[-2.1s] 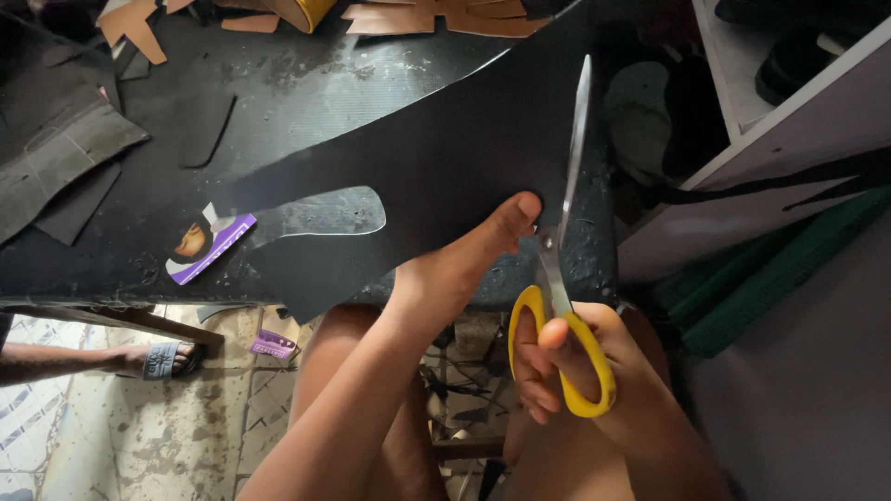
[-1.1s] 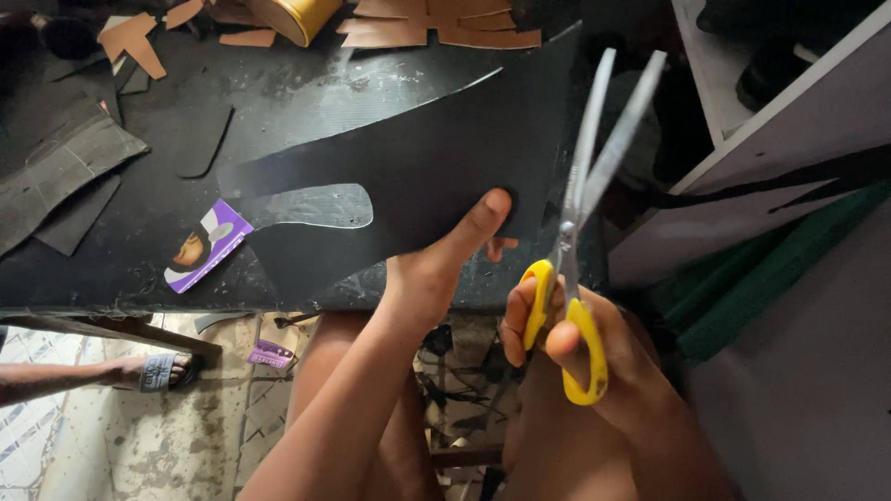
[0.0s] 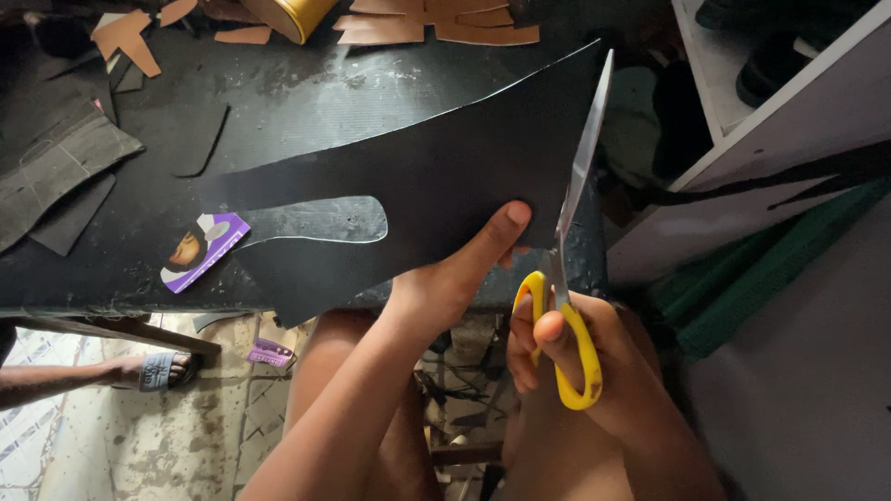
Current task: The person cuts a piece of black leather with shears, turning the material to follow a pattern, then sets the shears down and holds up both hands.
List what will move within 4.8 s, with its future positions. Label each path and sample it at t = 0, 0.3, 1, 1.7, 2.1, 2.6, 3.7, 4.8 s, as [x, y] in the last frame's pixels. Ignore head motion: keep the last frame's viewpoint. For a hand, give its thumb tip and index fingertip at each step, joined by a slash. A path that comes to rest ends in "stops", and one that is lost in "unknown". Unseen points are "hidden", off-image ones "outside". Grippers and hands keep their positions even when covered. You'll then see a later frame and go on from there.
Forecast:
yellow-handled shears: [560, 250] [559, 252] [565, 256] [566, 254] [564, 264] [611, 228] [547, 253] [547, 256]
left hand: [521, 213]/[520, 238] [524, 212]/[516, 237] [535, 212]/[529, 243] [534, 210]/[527, 243] [535, 212]/[528, 239] [512, 203]/[506, 218] [509, 201]/[503, 204] [522, 210]/[516, 217]
right hand: [556, 318]/[517, 340] [551, 317]/[518, 342] [563, 318]/[537, 359] [555, 317]/[542, 363] [539, 313]/[555, 367] [559, 326]/[531, 293] [557, 331]/[505, 333] [532, 321]/[529, 372]

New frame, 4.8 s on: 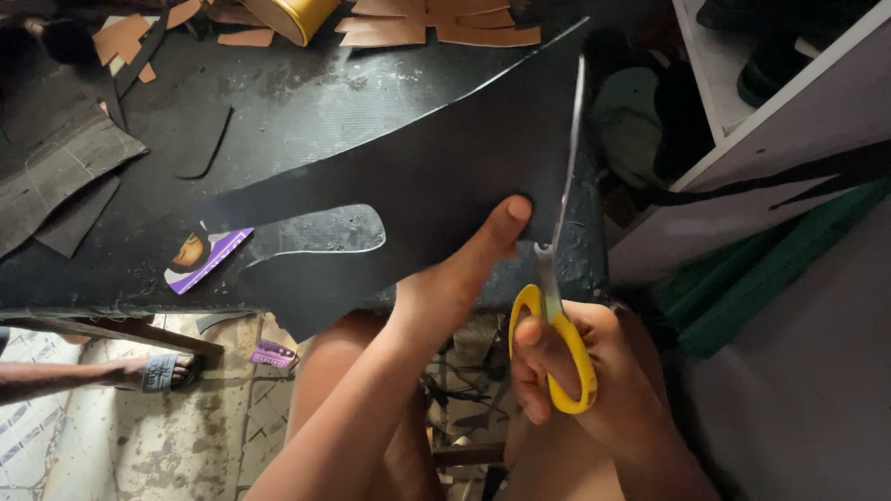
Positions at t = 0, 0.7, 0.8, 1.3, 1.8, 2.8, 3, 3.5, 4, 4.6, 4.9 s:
yellow-handled shears: [546, 256] [576, 238] [570, 236] [733, 215] [742, 214] [650, 238] [592, 218] [527, 288] [539, 287] [542, 292] [544, 298]
black leather piece with slot cutout: [439, 181] [418, 170] [419, 173] [496, 221] [506, 250] [361, 207] [358, 215] [450, 237] [465, 248] [469, 252] [472, 256]
left hand: [520, 211]/[514, 218] [498, 200]/[493, 203] [500, 201]/[497, 205] [569, 310]/[572, 269] [331, 138]/[388, 118] [527, 161]/[508, 170] [503, 159]/[487, 163] [494, 176]/[476, 196] [515, 194]/[497, 213] [517, 197]/[503, 217] [514, 199]/[503, 219]
right hand: [531, 321]/[528, 372] [567, 316]/[510, 294] [560, 311]/[511, 306] [609, 255]/[623, 232] [622, 267]/[637, 242] [525, 277]/[544, 256] [515, 289]/[522, 269] [536, 341]/[468, 357] [554, 362]/[494, 378] [550, 363]/[498, 386] [575, 373]/[503, 395]

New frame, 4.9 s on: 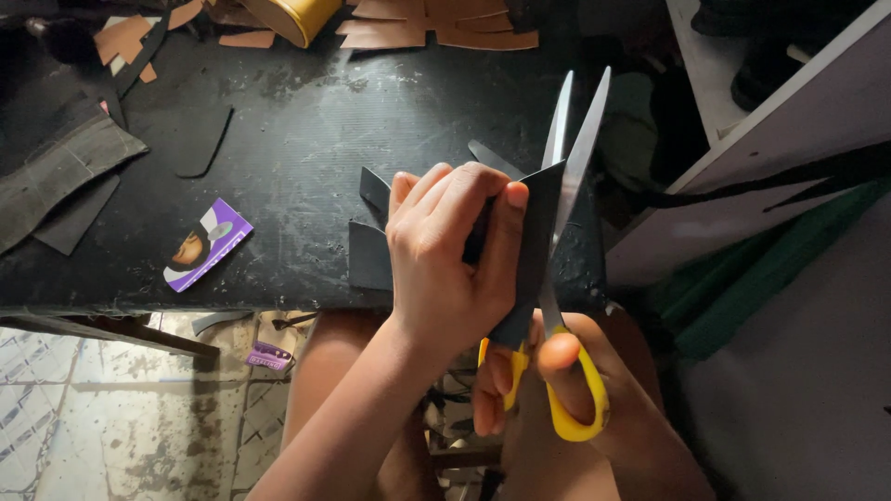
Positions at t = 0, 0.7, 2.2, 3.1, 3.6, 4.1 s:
yellow-handled shears: [546, 283] [547, 277] [749, 210] [564, 228] [536, 218] [537, 218]
black leather piece with slot cutout: [476, 239] [480, 240] [517, 200] [362, 103] [386, 112] [412, 117]
left hand: [518, 184]/[507, 204] [520, 184]/[508, 203] [565, 253]/[569, 290] [416, 167]/[403, 128] [431, 177]/[417, 142] [445, 180]/[436, 149]
right hand: [576, 351]/[505, 379] [548, 340]/[527, 388] [609, 229]/[627, 215] [525, 302]/[493, 257] [509, 282]/[483, 290] [497, 284]/[484, 293]

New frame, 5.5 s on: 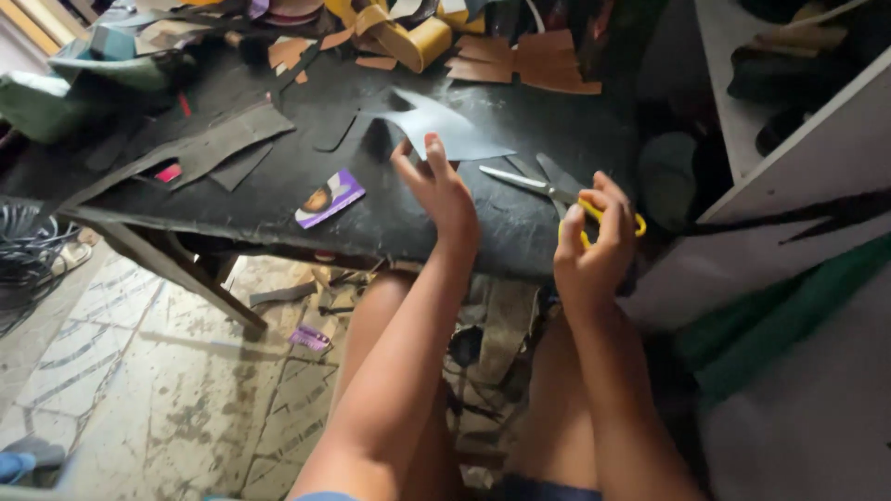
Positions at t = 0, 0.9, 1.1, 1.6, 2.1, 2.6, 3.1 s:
black leather piece with slot cutout: [448, 132] [406, 158] [355, 162] stops
left hand: [431, 139]/[418, 133] [408, 147]/[380, 157] [396, 146]/[345, 142] [340, 109]/[437, 20] [336, 115]/[447, 25] [356, 94]/[474, 16] [403, 84]/[513, 54]
right hand: [576, 209]/[583, 195] [597, 216]/[600, 205] [593, 212]/[597, 201] outside/[830, 73] outside/[799, 91] outside/[807, 87] outside/[834, 94]

